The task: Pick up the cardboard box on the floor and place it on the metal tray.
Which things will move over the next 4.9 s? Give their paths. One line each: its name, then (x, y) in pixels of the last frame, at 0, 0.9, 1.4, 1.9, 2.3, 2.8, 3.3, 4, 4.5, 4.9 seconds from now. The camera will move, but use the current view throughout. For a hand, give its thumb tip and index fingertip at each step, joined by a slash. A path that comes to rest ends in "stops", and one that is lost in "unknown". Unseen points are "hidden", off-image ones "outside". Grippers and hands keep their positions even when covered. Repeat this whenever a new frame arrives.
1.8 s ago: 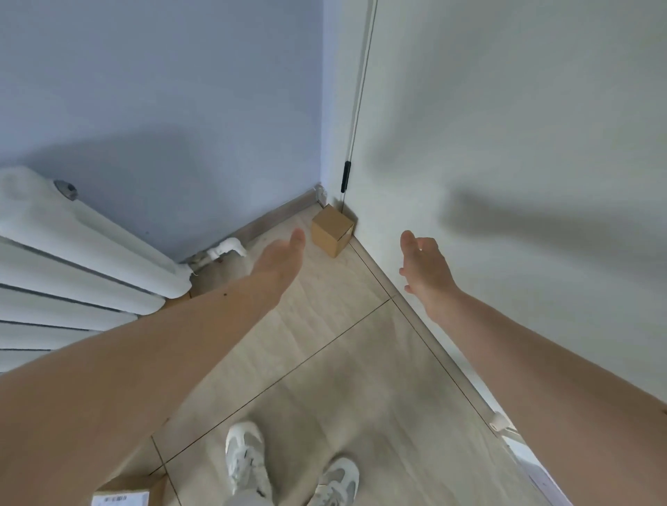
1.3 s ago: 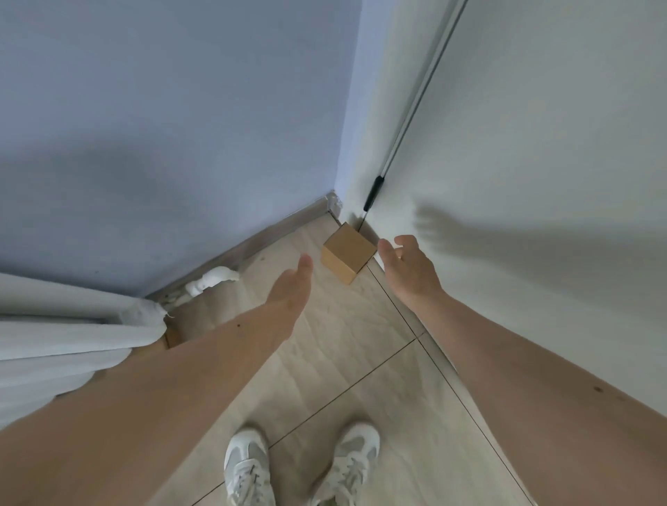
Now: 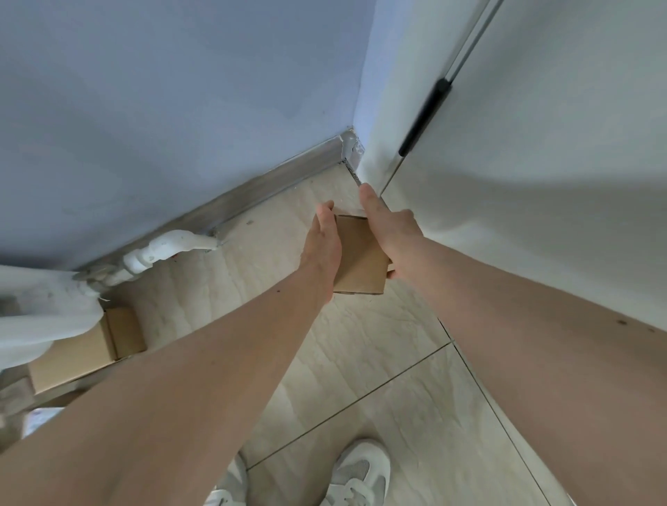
plain brown cardboard box: (360, 255) (391, 282) outside hidden hidden hidden hidden hidden hidden outside
left hand: (316, 200)/(333, 200) (397, 282)/(337, 247) unknown
right hand: (362, 182)/(389, 216) (526, 276)/(474, 288) unknown

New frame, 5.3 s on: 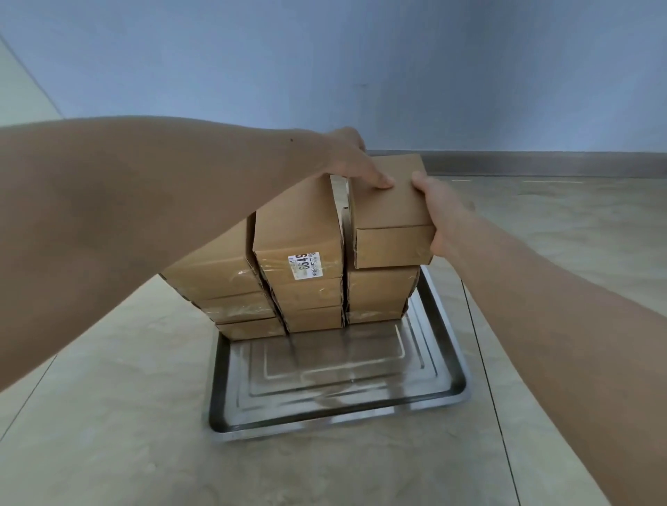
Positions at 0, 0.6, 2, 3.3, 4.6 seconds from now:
left hand: (393, 181)/(362, 158) (392, 187)/(362, 162) (330, 190)/(312, 162) (331, 168)/(313, 142) outside
right hand: (404, 171)/(411, 192) (399, 180)/(406, 200) (391, 190)/(394, 210) (389, 139)/(420, 155) outside

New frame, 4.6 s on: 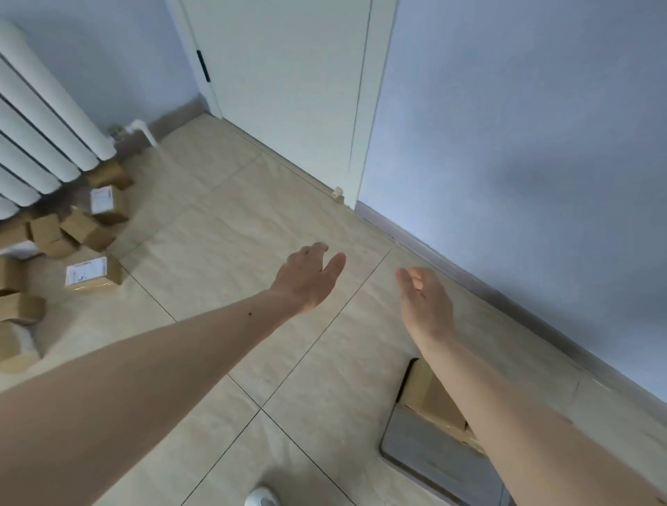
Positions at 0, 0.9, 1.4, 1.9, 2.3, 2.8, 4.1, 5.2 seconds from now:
cardboard box with white shipping label: (94, 273) (94, 273) (94, 273) (94, 273) (94, 273) (87, 273) (24, 157) (187, 232)
left hand: (340, 253)/(325, 245) (21, 197)/(44, 213) outside outside (25, 255)/(35, 265) (47, 257)/(55, 269) outside (162, 186)/(174, 205)
right hand: (403, 265)/(407, 266) (110, 160)/(124, 167) (5, 177)/(26, 184) (21, 203)/(41, 211) (66, 245)/(85, 254) (72, 250)/(92, 258) outside/(29, 148) (168, 204)/(202, 229)

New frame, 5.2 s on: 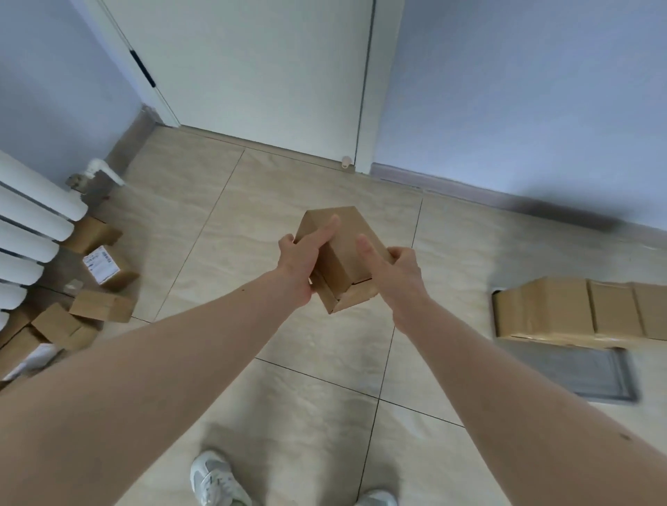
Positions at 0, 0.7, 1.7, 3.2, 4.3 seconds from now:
cardboard box with white shipping label: (340, 258) (539, 271) (568, 390) (522, 355) (523, 355)
left hand: (345, 214)/(313, 233) (567, 230)/(554, 247) (590, 371)/(567, 380) (530, 353)/(507, 349) (522, 354)/(505, 354)
right hand: (358, 234)/(379, 249) (593, 247)/(569, 260) (607, 382)/(591, 386) (546, 355)/(540, 359) (553, 357)/(556, 354)

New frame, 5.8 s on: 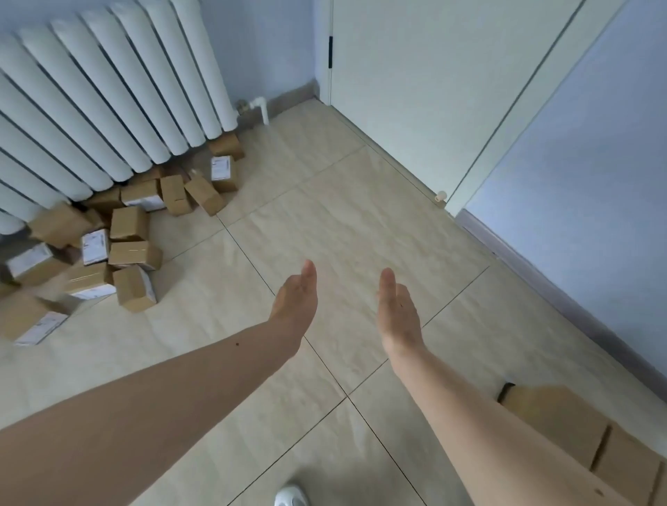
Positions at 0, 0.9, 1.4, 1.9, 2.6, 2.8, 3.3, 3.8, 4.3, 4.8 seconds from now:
taped brown cardboard box: (134, 288) (134, 288) (134, 288) (134, 288) (133, 287) (137, 290) (122, 252) (121, 188) (161, 140) (247, 159)
left hand: (305, 259)/(314, 289) (119, 174)/(149, 199) (43, 173)/(72, 197) (29, 237)/(53, 253) (95, 279)/(113, 288) (98, 283)/(116, 293) (86, 246)/(88, 253) (76, 151)/(94, 188) (137, 104)/(144, 117) (234, 122)/(239, 122)
right hand: (391, 268)/(379, 285) (204, 141)/(216, 166) (120, 136)/(126, 161) (93, 202)/(112, 218) (119, 268)/(135, 278) (121, 271)/(139, 281) (104, 231)/(128, 243) (111, 149)/(136, 175) (170, 107)/(160, 131) (241, 115)/(266, 142)

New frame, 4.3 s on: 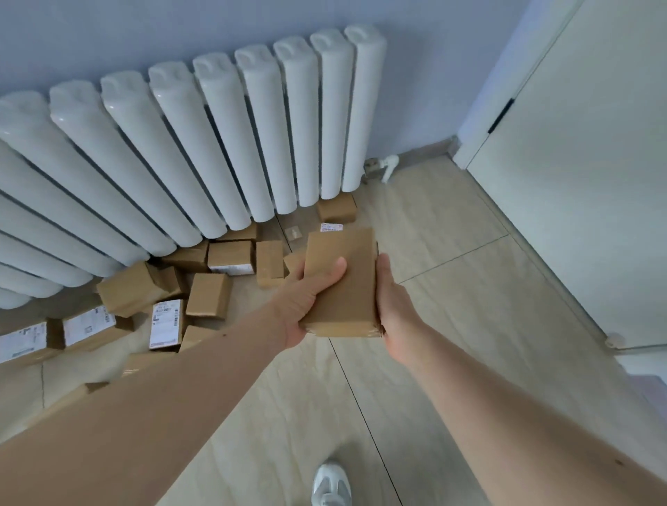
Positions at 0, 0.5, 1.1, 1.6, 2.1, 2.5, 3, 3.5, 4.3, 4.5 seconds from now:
taped brown cardboard box: (342, 283) (531, 422) outside outside hidden hidden outside outside outside outside
left hand: (351, 265)/(338, 259) (559, 400)/(536, 364) outside unknown
right hand: (382, 254)/(350, 280) (594, 408)/(545, 379) outside unknown

